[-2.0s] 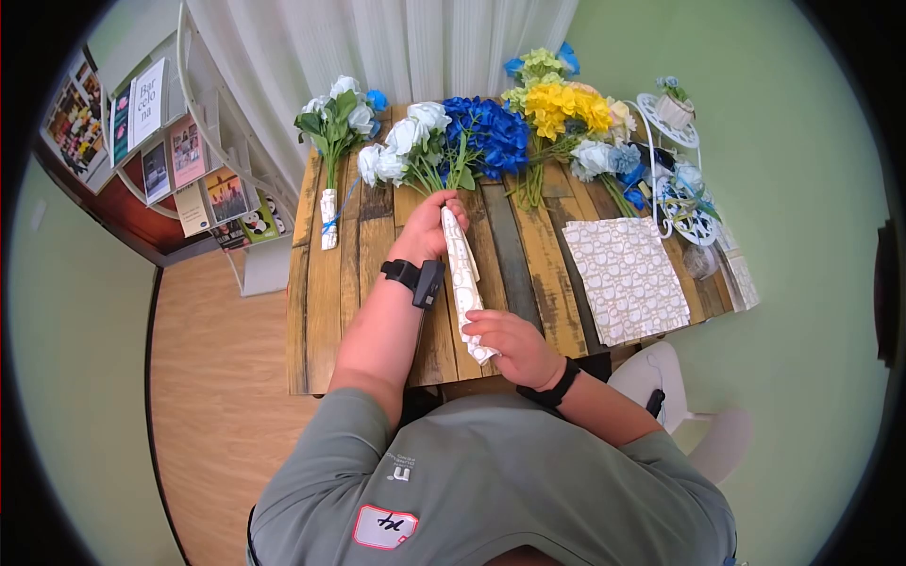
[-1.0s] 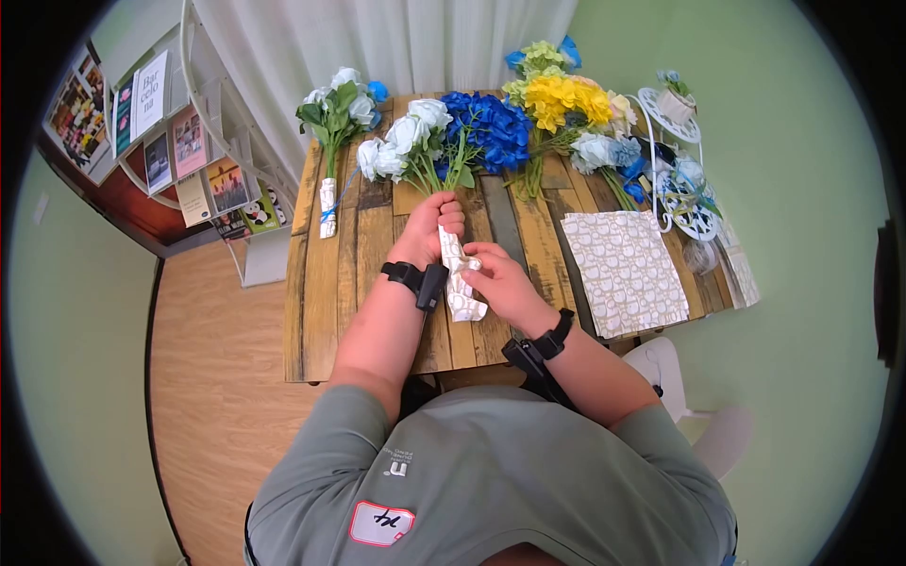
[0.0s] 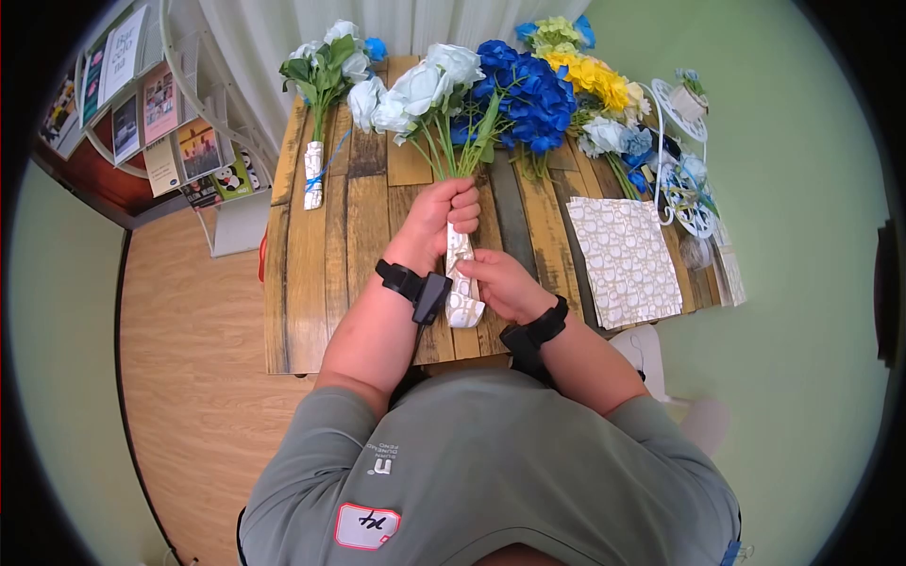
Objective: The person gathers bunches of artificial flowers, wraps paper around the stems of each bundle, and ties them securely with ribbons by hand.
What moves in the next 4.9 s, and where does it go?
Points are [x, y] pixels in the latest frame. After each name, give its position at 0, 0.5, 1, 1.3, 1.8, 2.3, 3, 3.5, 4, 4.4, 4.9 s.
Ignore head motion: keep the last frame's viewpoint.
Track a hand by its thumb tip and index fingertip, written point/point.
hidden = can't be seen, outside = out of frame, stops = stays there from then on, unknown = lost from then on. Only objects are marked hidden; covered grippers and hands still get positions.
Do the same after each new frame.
paper-wrapped bouquet of blue hydrangea and pale roses: [456, 153] [504, 133] [503, 111] [471, 121] [431, 117] [436, 119] [440, 122] [405, 128] [403, 130] stops
left hand: [467, 178]/[454, 193] [481, 150]/[531, 153] [515, 205]/[518, 214] [494, 199]/[495, 205] [470, 181]/[468, 186] [467, 177]/[463, 196] [462, 179]/[470, 198] [455, 175]/[460, 194] stops
right hand: [462, 262]/[455, 261] [486, 256]/[474, 259] [498, 241]/[491, 240] [491, 253]/[488, 254] [483, 259]/[478, 255] [480, 248]/[477, 251] [488, 249]/[473, 252] [486, 257]/[485, 252] [504, 247]/[493, 245] [504, 244]/[493, 247] [499, 241]/[489, 241]

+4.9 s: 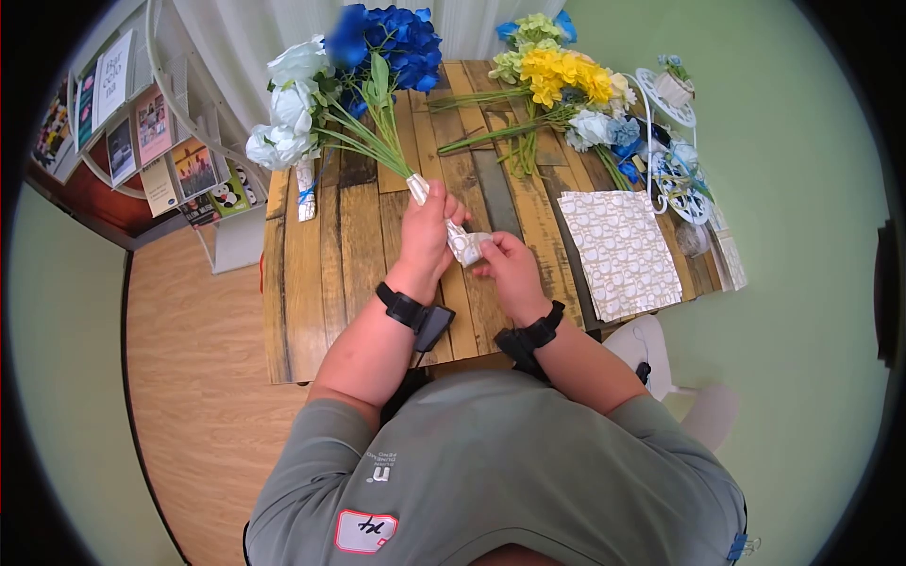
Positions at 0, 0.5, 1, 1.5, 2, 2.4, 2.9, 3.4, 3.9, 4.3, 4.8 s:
paper-wrapped bouquet of blue hydrangea and pale roses: [382, 141] [394, 139] [418, 135] [468, 128] [464, 148] [466, 146] [466, 148] [463, 148] [463, 151] [455, 148] [439, 155]
thin blue ribbon: hidden hidden hidden hidden hidden hidden hidden hidden [745, 126] [653, 197] [462, 326]
left hand: [437, 179]/[442, 193] [437, 177]/[444, 198] [456, 188]/[463, 207] [481, 201]/[493, 213] [493, 250]/[485, 232] [474, 237]/[472, 227] [470, 242]/[469, 231] [468, 241]/[466, 231] [468, 242]/[467, 232] [461, 221]/[458, 224] [461, 224]/[468, 231]
right hand: [488, 239]/[478, 240] [479, 240]/[470, 245] [471, 251]/[461, 260] [479, 258]/[485, 269] [474, 258]/[476, 270] [514, 288]/[501, 296] [707, 203]/[699, 205] [708, 170]/[709, 170] [769, 103]/[762, 106] [627, 234]/[627, 232] [456, 266]/[451, 260]

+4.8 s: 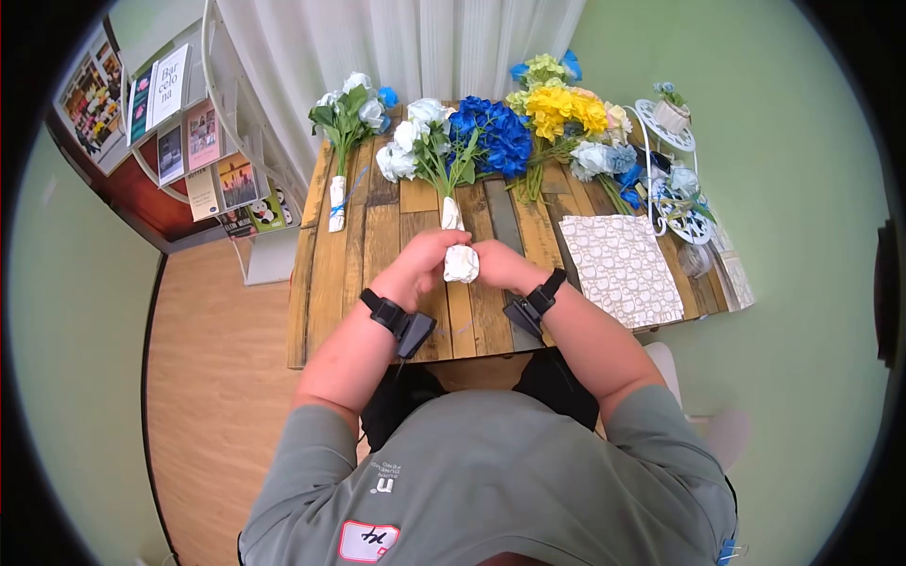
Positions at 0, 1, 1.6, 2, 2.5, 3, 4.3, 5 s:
paper-wrapped bouquet of blue hydrangea and pale roses: [446, 175] [460, 187] [471, 178] [461, 197] [465, 187] [456, 200] [455, 193] [451, 199]
thin blue ribbon: [462, 325] [459, 289] [484, 275] [479, 279] [489, 276] [485, 279] [484, 273] [489, 270]
left hand: [463, 234]/[469, 240] [484, 251]/[476, 264] [505, 235]/[496, 247] [488, 262]/[479, 277] [508, 241]/[501, 256] [483, 264]/[479, 276] [494, 252]/[490, 258] [480, 265]/[474, 272]
right hand: [458, 270]/[455, 267] [486, 253]/[487, 260] [472, 313]/[468, 313] [513, 257]/[510, 267] [481, 308]/[477, 303] [521, 262]/[519, 270] [494, 313]/[500, 318] [573, 201]/[566, 203]

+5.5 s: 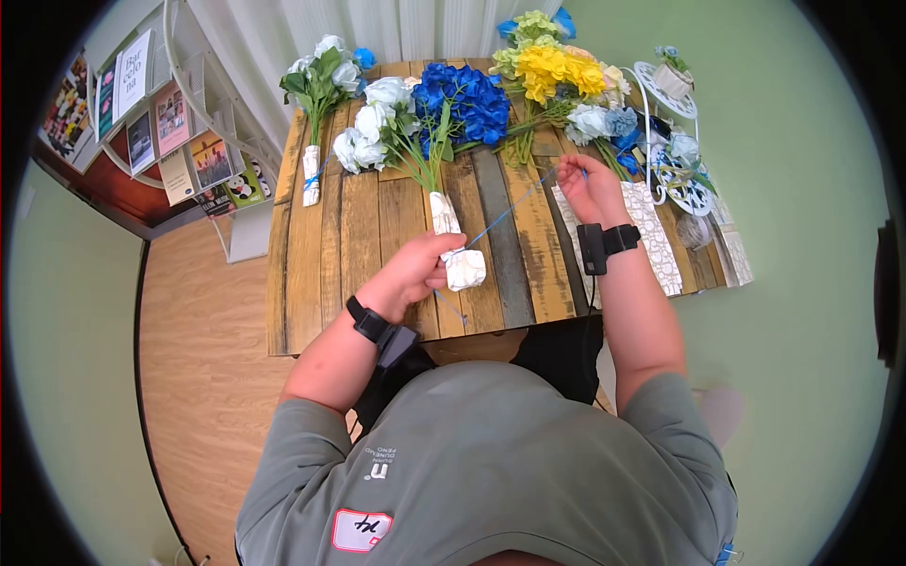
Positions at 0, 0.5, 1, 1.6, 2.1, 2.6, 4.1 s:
paper-wrapped bouquet of blue hydrangea and pale roses: [430, 166] [424, 172] [447, 161] [459, 162] [436, 184] [426, 154] [396, 167]
thin blue ribbon: [470, 242] [463, 255] [474, 283] [484, 255] [495, 275] [495, 228] [424, 263]
left hand: [462, 238]/[455, 248] [457, 250]/[450, 260] [511, 226]/[507, 238] [493, 225]/[499, 244] [495, 259]/[489, 273] [495, 204]/[499, 219] [420, 253]/[412, 248]
right hand: [577, 156]/[570, 157] [580, 162]/[573, 162] [507, 245]/[496, 248] [566, 254]/[565, 267] [583, 161]/[576, 172] [498, 328]/[502, 337] [383, 225]/[386, 235]

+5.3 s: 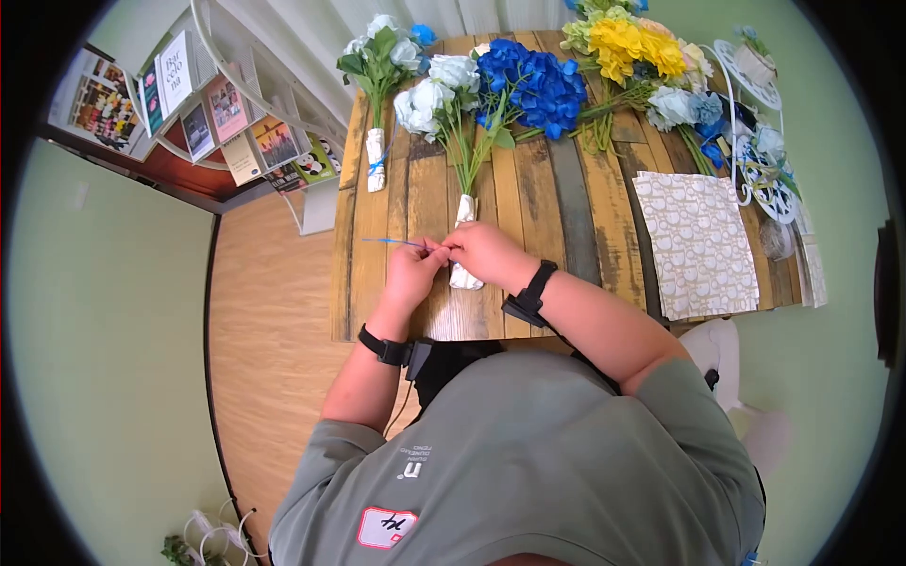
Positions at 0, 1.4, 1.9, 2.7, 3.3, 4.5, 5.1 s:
thin blue ribbon: [429, 248] [442, 261] [450, 256] stops
left hand: [446, 249]/[444, 255] [418, 217]/[424, 215] [448, 256]/[450, 254] [453, 255]/[453, 257] [445, 241]/[452, 249] [449, 246]/[443, 249] [451, 244]/[453, 241]

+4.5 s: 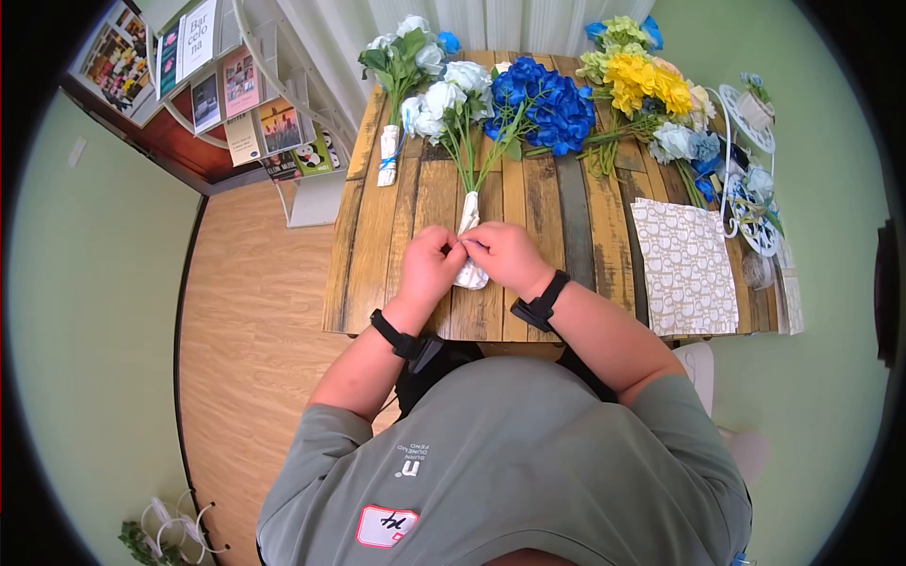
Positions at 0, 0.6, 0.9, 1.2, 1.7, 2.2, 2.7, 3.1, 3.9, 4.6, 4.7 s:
thin blue ribbon: [463, 252] [466, 253] [469, 261] [472, 261] [470, 263] [462, 261] [478, 251] [478, 267] [471, 254] [466, 263] [466, 264]
left hand: [460, 244]/[454, 247] [461, 243]/[463, 240] [462, 248]/[462, 249] [463, 253]/[462, 253] [457, 256]/[454, 253] [431, 275]/[427, 276] [443, 249]/[442, 256] [450, 267]/[447, 274] [463, 237]/[458, 241] [455, 267]/[451, 268] [453, 268]/[450, 270]
right hand: [470, 244]/[466, 239] [470, 247]/[465, 241] [472, 246]/[469, 245] [472, 248]/[470, 247] [473, 250]/[470, 252] [475, 251]/[471, 253] [494, 222]/[485, 229] [487, 238]/[487, 248] [466, 271]/[471, 272] stops

